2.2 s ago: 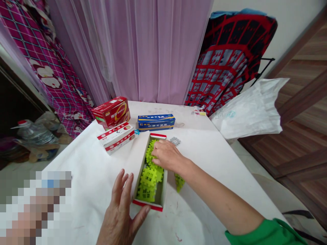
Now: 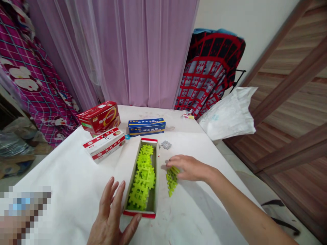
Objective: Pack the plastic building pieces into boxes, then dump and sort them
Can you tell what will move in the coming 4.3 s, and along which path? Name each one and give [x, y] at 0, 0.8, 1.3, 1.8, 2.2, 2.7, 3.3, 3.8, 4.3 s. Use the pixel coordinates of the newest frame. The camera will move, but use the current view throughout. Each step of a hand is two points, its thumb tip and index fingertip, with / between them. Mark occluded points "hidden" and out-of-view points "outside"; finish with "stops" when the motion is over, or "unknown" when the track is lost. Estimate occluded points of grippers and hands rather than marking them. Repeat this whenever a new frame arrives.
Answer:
lime-green triangular building piece: [172, 176] [171, 182] [146, 157] hidden hidden hidden hidden hidden hidden
lime-green triangular building piece: [171, 187] [171, 187] [171, 187] [171, 187] [167, 186] [159, 158] hidden hidden hidden
small oblong lime-green building piece: hidden hidden [176, 170] [176, 170] [176, 170] [176, 170] [176, 170] [175, 167] [156, 154]
right hand: [179, 175]/[166, 168] [174, 184]/[169, 183] [149, 157]/[144, 156] [167, 153]/[163, 156] [171, 188]/[167, 185] [163, 158]/[159, 156] [175, 157]/[172, 158] [178, 172]/[172, 165] [160, 156]/[155, 152]

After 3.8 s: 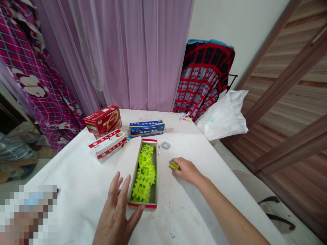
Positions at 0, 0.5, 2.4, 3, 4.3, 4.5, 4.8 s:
red and lime-green cardboard box: [145, 174] [145, 174] [141, 184] [139, 181] [141, 178] [141, 181] [141, 186]
small oblong lime-green building piece: [174, 165] [156, 152] [133, 178] stops
left hand: [136, 201]/[129, 177] [135, 201]/[128, 178] [112, 211]/[115, 205] [96, 168]/[106, 171] [107, 145]/[107, 144] [101, 148]/[102, 148] [96, 175]/[99, 170]
right hand: [177, 170]/[172, 164] [159, 155]/[155, 151] [161, 147]/[157, 148] [170, 147]/[169, 149] [155, 133]/[155, 136] [162, 135]/[160, 138] [171, 150]/[168, 151]

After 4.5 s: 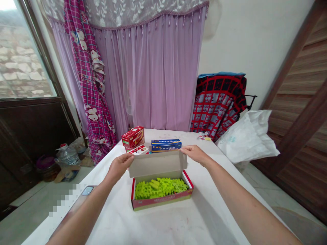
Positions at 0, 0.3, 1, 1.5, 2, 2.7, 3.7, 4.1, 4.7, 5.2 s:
left hand: [134, 156]/[134, 156] [132, 173]/[133, 171] [133, 189]/[132, 182] [133, 187]/[133, 180] [132, 180]/[133, 175] [131, 182]/[128, 172] [133, 176]/[132, 165] [133, 180]/[132, 170] [134, 173]/[133, 164] [133, 173]/[131, 165]
right hand: [179, 150]/[178, 153] [187, 162]/[184, 164] [189, 177]/[187, 174] [189, 176]/[187, 172] [188, 171]/[186, 169] [187, 170]/[184, 168] [186, 168]/[184, 166] [186, 171]/[185, 171] [184, 157]/[181, 156] [185, 171]/[180, 169]

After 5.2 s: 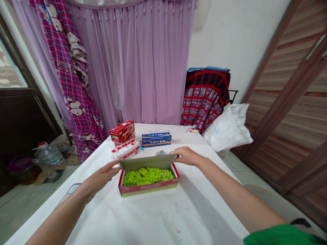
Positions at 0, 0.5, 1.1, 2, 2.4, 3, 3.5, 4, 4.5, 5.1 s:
red and lime-green cardboard box: [149, 177] [150, 177] [150, 178] [150, 177] [149, 177] [151, 176] [148, 178] [148, 176] [153, 179] [206, 165]
left hand: [122, 167]/[120, 160] [123, 177]/[125, 172] [123, 185]/[122, 175] [125, 182]/[126, 172] [125, 187]/[129, 178] [133, 187]/[132, 167] [131, 190]/[130, 167] [130, 192]/[129, 168] [127, 182]/[126, 161] [151, 174]/[151, 162]
right hand: [173, 161]/[169, 160] [178, 166]/[170, 166] [174, 173]/[170, 167] [173, 175]/[169, 166] [174, 178]/[168, 170] [171, 180]/[170, 164] [161, 173]/[158, 165] [159, 182]/[158, 162] [170, 190]/[166, 166] [212, 170]/[218, 162]

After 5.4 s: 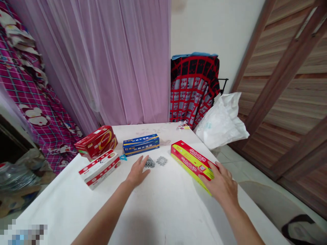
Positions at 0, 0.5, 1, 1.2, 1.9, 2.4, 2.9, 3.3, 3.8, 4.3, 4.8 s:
red and lime-green cardboard box: [194, 165] [196, 163] [194, 162] [191, 165] [178, 179] [163, 178] [165, 175] [159, 191] stops
left hand: [150, 169]/[149, 159] [156, 171]/[158, 162] [162, 171]/[165, 163] [151, 170]/[154, 163] [136, 178]/[138, 169] [152, 193]/[148, 177] [150, 198]/[143, 180] [130, 214]/[133, 185] [129, 216]/[134, 186] [131, 215]/[137, 184] [133, 213]/[137, 183]
right hand: [204, 172]/[207, 161] [205, 175]/[208, 162] [205, 176]/[208, 162] [203, 178]/[204, 163] [186, 182]/[184, 175] [177, 173]/[171, 161] [182, 153]/[180, 153] [191, 185]/[180, 169] [195, 190]/[180, 171] stops

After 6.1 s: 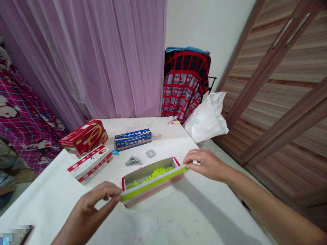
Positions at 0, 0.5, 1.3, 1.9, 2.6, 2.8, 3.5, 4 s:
red and lime-green cardboard box: [152, 182] [154, 188] [149, 180] [151, 186] [147, 185] [148, 184] [141, 173] [136, 174]
left hand: [121, 200]/[120, 198] [130, 209]/[132, 199] [134, 200]/[135, 202] [129, 203]/[131, 198] [129, 217]/[134, 210] [135, 231]/[135, 212] [118, 185]/[120, 176] [111, 176]/[113, 173]
right hand: [186, 165]/[183, 168] [187, 198]/[186, 204] [175, 160]/[174, 149] [173, 154]/[171, 156] [160, 156]/[160, 156] [163, 155]/[162, 155] [162, 146]/[158, 154] [157, 151]/[154, 150]

